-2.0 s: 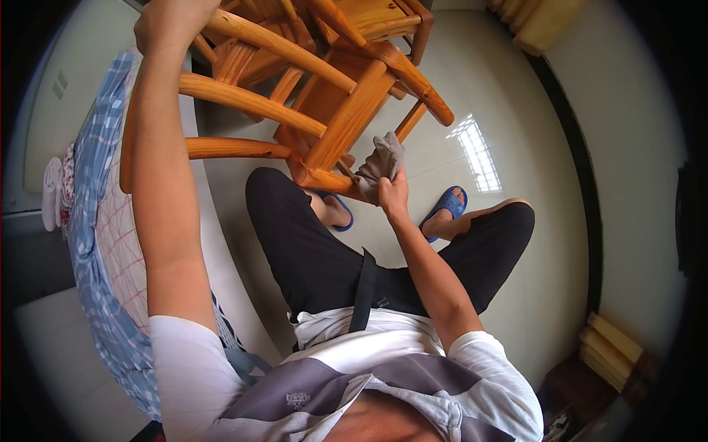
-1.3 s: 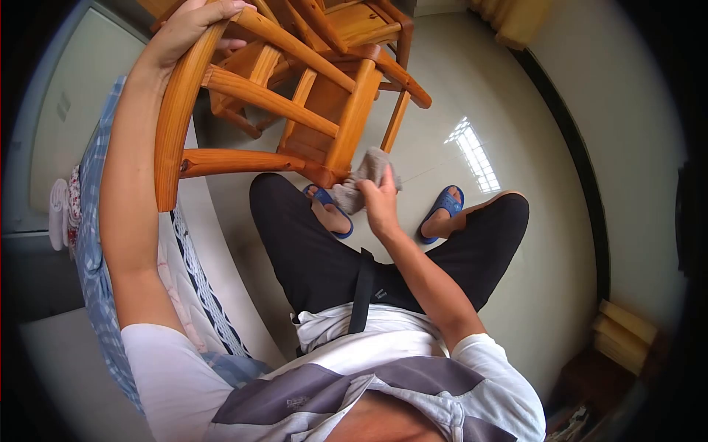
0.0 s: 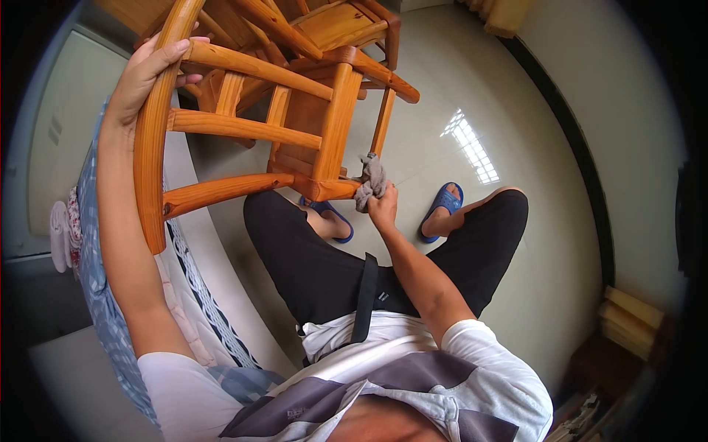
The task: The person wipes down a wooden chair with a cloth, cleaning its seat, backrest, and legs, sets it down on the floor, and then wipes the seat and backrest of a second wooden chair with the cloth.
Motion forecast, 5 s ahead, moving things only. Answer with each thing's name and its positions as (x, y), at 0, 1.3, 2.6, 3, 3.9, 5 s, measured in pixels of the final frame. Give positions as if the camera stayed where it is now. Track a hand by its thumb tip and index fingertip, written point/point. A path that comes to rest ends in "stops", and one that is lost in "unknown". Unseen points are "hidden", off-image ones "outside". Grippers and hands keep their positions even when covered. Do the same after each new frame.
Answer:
wooden chair: (308, 127) (300, 113) (376, 103) (392, 124) (340, 118) (397, 142)
gray cloth: (371, 179) (367, 179) (554, 192) (599, 177) (357, 172) (332, 168)
left hand: (186, 39)/(198, 25) (224, 12)/(229, 5) (523, 92)/(520, 34) (555, 150)/(548, 81) (328, 168)/(340, 151) (322, 161)/(316, 156)
right hand: (369, 196)/(371, 185) (368, 180)/(359, 163) (567, 205)/(561, 159) (606, 204)/(616, 159) (493, 222)/(455, 189) (567, 208)/(573, 220)

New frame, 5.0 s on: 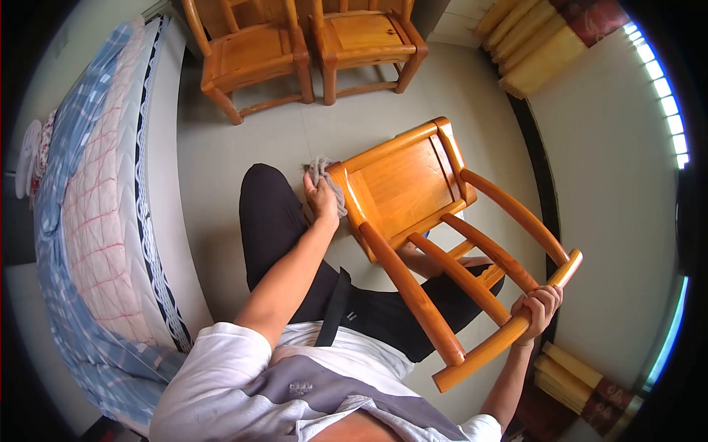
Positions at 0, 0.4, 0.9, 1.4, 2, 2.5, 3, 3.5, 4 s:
wooden chair: (405, 188) (458, 159) (482, 160) (481, 169) (471, 174) (485, 162) (509, 160) (518, 161) (499, 154)
gray cloth: (327, 182) (415, 137) (373, 166) (390, 188) (385, 134) (381, 175) (358, 186) (351, 183) (337, 182)
left hand: (320, 173)/(314, 165) (408, 164)/(409, 144) (359, 169)/(354, 160) (394, 177)/(399, 168) (384, 138)/(376, 127) (385, 165)/(387, 163) (360, 171)/(364, 162) (348, 166)/(353, 158) (335, 163)/(340, 155)
right hand: (528, 292)/(530, 303) (554, 288)/(556, 291) (551, 298)/(557, 300) (541, 309)/(546, 311) (542, 310)/(544, 317) (539, 308)/(543, 313) (546, 270)/(562, 249) (536, 215)/(554, 198) (540, 179)/(548, 150)

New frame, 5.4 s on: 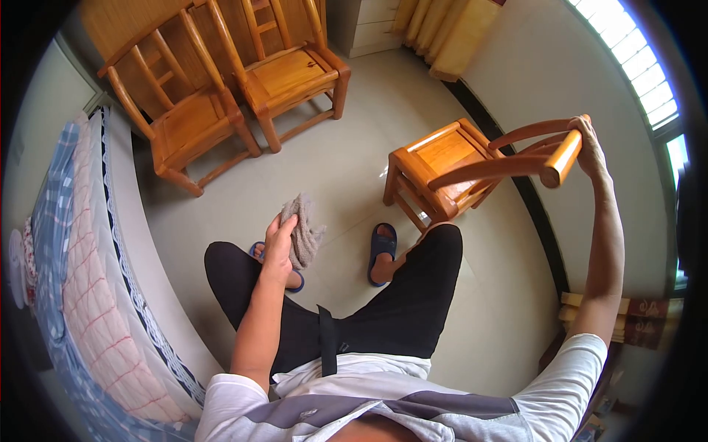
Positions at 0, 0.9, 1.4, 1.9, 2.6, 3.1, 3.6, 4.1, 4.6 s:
wooden chair: (451, 161) (475, 195) (502, 229) (512, 270) (517, 276) (526, 276) (520, 296) stops
gray cloth: (303, 231) (309, 234) (321, 228) (335, 233) (331, 233) (322, 235) (328, 236) (325, 233) (343, 195)
left hand: (295, 216)/(298, 206) (301, 218)/(307, 208) (312, 212)/(320, 202) (329, 216)/(336, 209) (325, 217)/(332, 210) (318, 217)/(325, 209) (324, 220)/(329, 213) (320, 225)/(319, 217) (319, 170)/(312, 169)
right hand: (571, 140)/(571, 127) (583, 236)/(589, 221) (568, 303)/(582, 301) (528, 365)/(537, 358) (566, 341)/(573, 333) (585, 342)/(594, 333) (572, 379)/(579, 367) (483, 252)/(481, 233) (350, 205)/(347, 189)

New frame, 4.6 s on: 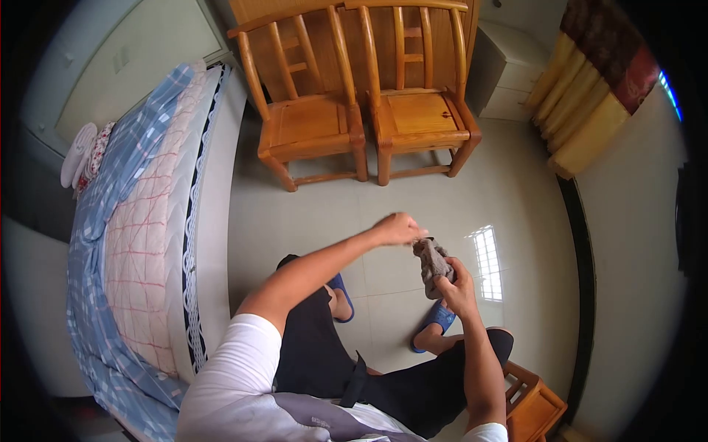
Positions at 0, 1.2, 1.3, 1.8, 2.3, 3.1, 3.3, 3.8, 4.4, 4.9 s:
wooden chair with a dark knot on the seat: (420, 115) (430, 177) (431, 198) (416, 269) (417, 276) (418, 274) (423, 275) (420, 277) stops
gray cloth: (434, 267) (449, 263) (457, 260) (470, 259) (442, 277) (434, 291) (406, 294) (444, 275) (417, 312) (405, 285)
left hand: (421, 232)/(415, 227) (417, 225)/(420, 214) (417, 247)/(419, 238) (397, 320)/(400, 316) (378, 290)/(372, 272) (382, 296)/(387, 285) (378, 293)/(386, 283) (374, 288)/(380, 288) (405, 297)/(409, 287) (350, 258)/(342, 248)
right hand: (435, 280)/(439, 263) (453, 271)/(456, 258) (461, 267)/(465, 255) (473, 266)/(477, 255) (433, 301)/(438, 293) (427, 314)/(428, 308) (402, 326)/(404, 317) (446, 303)/(449, 299) (445, 300)/(429, 291) (418, 300)/(426, 290)

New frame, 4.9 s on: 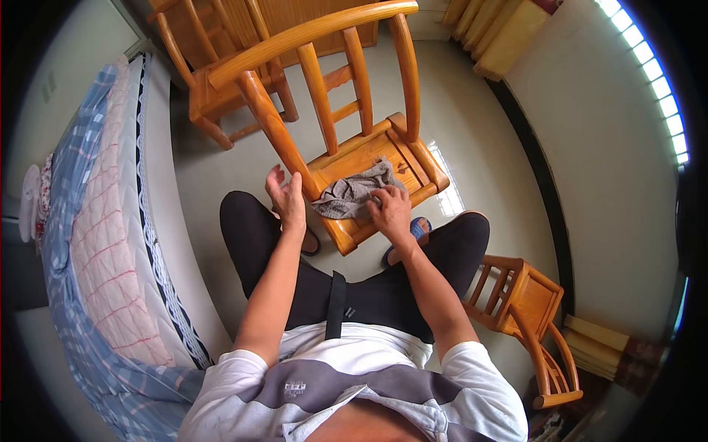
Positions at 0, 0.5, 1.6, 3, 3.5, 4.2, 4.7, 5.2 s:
gray cloth: (356, 191) (348, 174) (345, 167) (368, 151) (347, 156) (373, 148) (393, 175) (375, 151)
left hand: (295, 173)/(286, 168) (300, 145)/(293, 146) stops
right hand: (374, 202)/(378, 191) (331, 201)/(334, 181) (335, 192)/(331, 178) (373, 152)/(376, 144) (327, 179)/(331, 172) (383, 155)/(385, 149) (403, 192)/(412, 182) (379, 157)/(384, 148)

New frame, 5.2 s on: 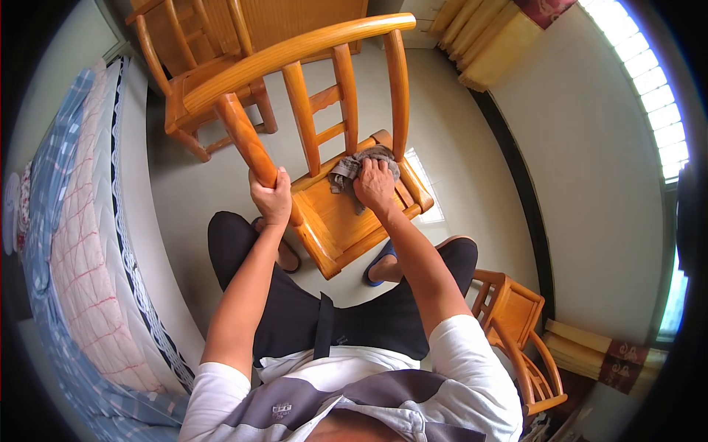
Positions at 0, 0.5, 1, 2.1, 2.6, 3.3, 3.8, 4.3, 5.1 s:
gray cloth: (358, 170) (378, 195) (367, 171) (388, 195) (390, 176) (358, 161) (339, 191) stops
right hand: (362, 177)/(367, 167) (386, 209)/(402, 201) (378, 171)/(387, 163) (394, 203)/(407, 197) (366, 174)/(371, 158) (358, 176)/(353, 168) (310, 205)/(305, 193) (309, 204)/(300, 194) (320, 199)/(310, 186)

